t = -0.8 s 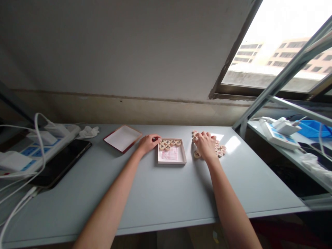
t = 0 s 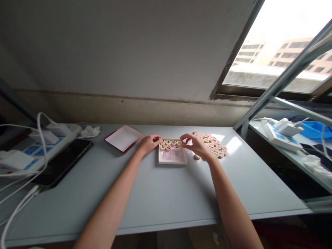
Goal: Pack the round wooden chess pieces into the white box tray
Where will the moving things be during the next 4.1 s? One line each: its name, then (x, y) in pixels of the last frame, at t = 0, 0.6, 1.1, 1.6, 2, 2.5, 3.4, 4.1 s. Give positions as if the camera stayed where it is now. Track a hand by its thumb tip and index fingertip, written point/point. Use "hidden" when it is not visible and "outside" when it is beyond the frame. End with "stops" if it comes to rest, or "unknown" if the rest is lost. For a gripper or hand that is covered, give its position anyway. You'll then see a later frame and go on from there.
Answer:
round wooden chess piece: (183, 141) (177, 145) (174, 147) stops
round wooden chess piece: (196, 133) (196, 133) (195, 134) (183, 142) (180, 145) stops
right hand: (182, 145)/(180, 141) (180, 143)/(180, 143) (195, 140)/(193, 137) (182, 144)/(181, 142) (180, 149)/(179, 147) (181, 148)/(179, 145) (194, 137)/(192, 138) (199, 155)/(195, 149)

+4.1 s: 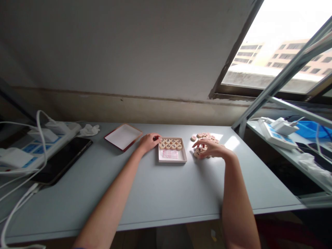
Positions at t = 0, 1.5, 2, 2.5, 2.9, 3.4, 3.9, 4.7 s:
round wooden chess piece: (197, 154) (162, 149) stops
round wooden chess piece: hidden (199, 150) (198, 150) (177, 144) (167, 149) stops
round wooden chess piece: hidden hidden hidden hidden (205, 154) (204, 153) (203, 152) (177, 149)
right hand: (198, 153)/(193, 147) (165, 152)/(164, 150) (203, 152)/(200, 150) (178, 148)/(175, 145) (170, 153)/(168, 151) (182, 147)/(181, 144) (204, 155)/(200, 151) (180, 153)/(176, 151)

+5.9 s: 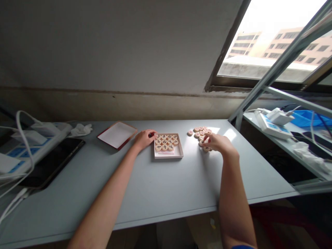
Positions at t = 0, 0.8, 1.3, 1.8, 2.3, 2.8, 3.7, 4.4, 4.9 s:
round wooden chess piece: (204, 147) (178, 146) stops
round wooden chess piece: hidden hidden hidden (198, 141) (161, 150) (159, 153) stops
round wooden chess piece: hidden hidden hidden hidden hidden (205, 142) (185, 141) (164, 152) (164, 154)
right hand: (202, 144)/(205, 142) (178, 149)/(180, 147) (191, 135)/(190, 135) (198, 139)/(200, 139) (165, 153)/(160, 151) (165, 149)/(164, 151) (185, 142)/(186, 141) (168, 153)/(167, 149) (209, 153)/(207, 148)

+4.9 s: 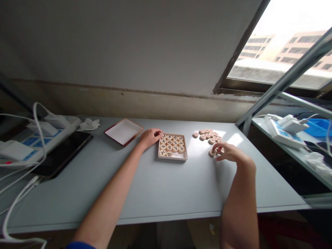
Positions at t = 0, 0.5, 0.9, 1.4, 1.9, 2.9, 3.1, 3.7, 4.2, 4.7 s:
round wooden chess piece: (212, 153) (187, 145) (177, 152) (176, 154) stops
round wooden chess piece: (217, 151) (217, 151) (217, 151) (217, 151) (215, 151) (182, 153) (182, 153) hidden hidden hidden
right hand: (215, 157)/(213, 151) (187, 149)/(186, 145) (181, 154)/(176, 151) (181, 152)/(180, 151) (216, 152)/(217, 150) (184, 154)/(181, 154) (181, 151)/(179, 153) (168, 152)/(166, 150) (167, 151)/(167, 151) (172, 148)/(173, 151)

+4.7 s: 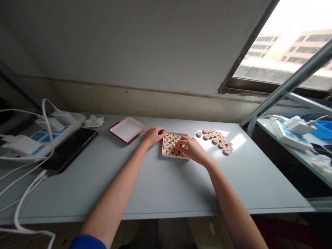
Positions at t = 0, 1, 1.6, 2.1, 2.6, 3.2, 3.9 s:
round wooden chess piece: (206, 137) hidden (206, 138) (172, 137) stops
round wooden chess piece: (199, 134) (199, 134) (199, 134) (199, 134) (200, 134) (177, 137) (176, 137)
left hand: (166, 132)/(166, 132) (166, 133)/(167, 133) (166, 133)/(167, 134) (169, 134)/(169, 136) (173, 139)/(168, 138) (171, 136)/(169, 137) (169, 136)/(169, 137)
right hand: (176, 147)/(177, 149) (187, 140)/(187, 144) (208, 137)/(206, 136) (175, 140)/(173, 136) (200, 135)/(196, 132) (177, 139)/(174, 135) (177, 140)/(172, 136)

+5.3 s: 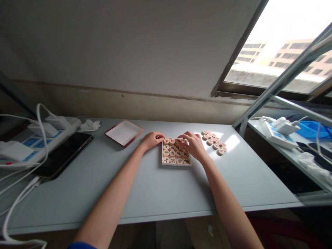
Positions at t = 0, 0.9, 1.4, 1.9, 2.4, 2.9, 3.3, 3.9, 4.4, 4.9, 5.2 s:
round wooden chess piece: (205, 137) (203, 137) (190, 138) (184, 140) (184, 142) (184, 142) (184, 142) (184, 142) hidden hidden hidden
round wooden chess piece: (204, 133) (204, 133) (204, 133) (204, 133) (204, 133) (202, 134) (199, 135) (191, 137) (165, 145) stops
right hand: (178, 142)/(178, 139) (203, 139)/(202, 134) (191, 140)/(189, 136) (184, 142)/(181, 139) (185, 140)/(181, 137) (198, 134)/(196, 129) (201, 139)/(196, 135) (191, 136)/(189, 135) (168, 148)/(162, 145) (167, 148)/(165, 144) (168, 148)/(166, 144)

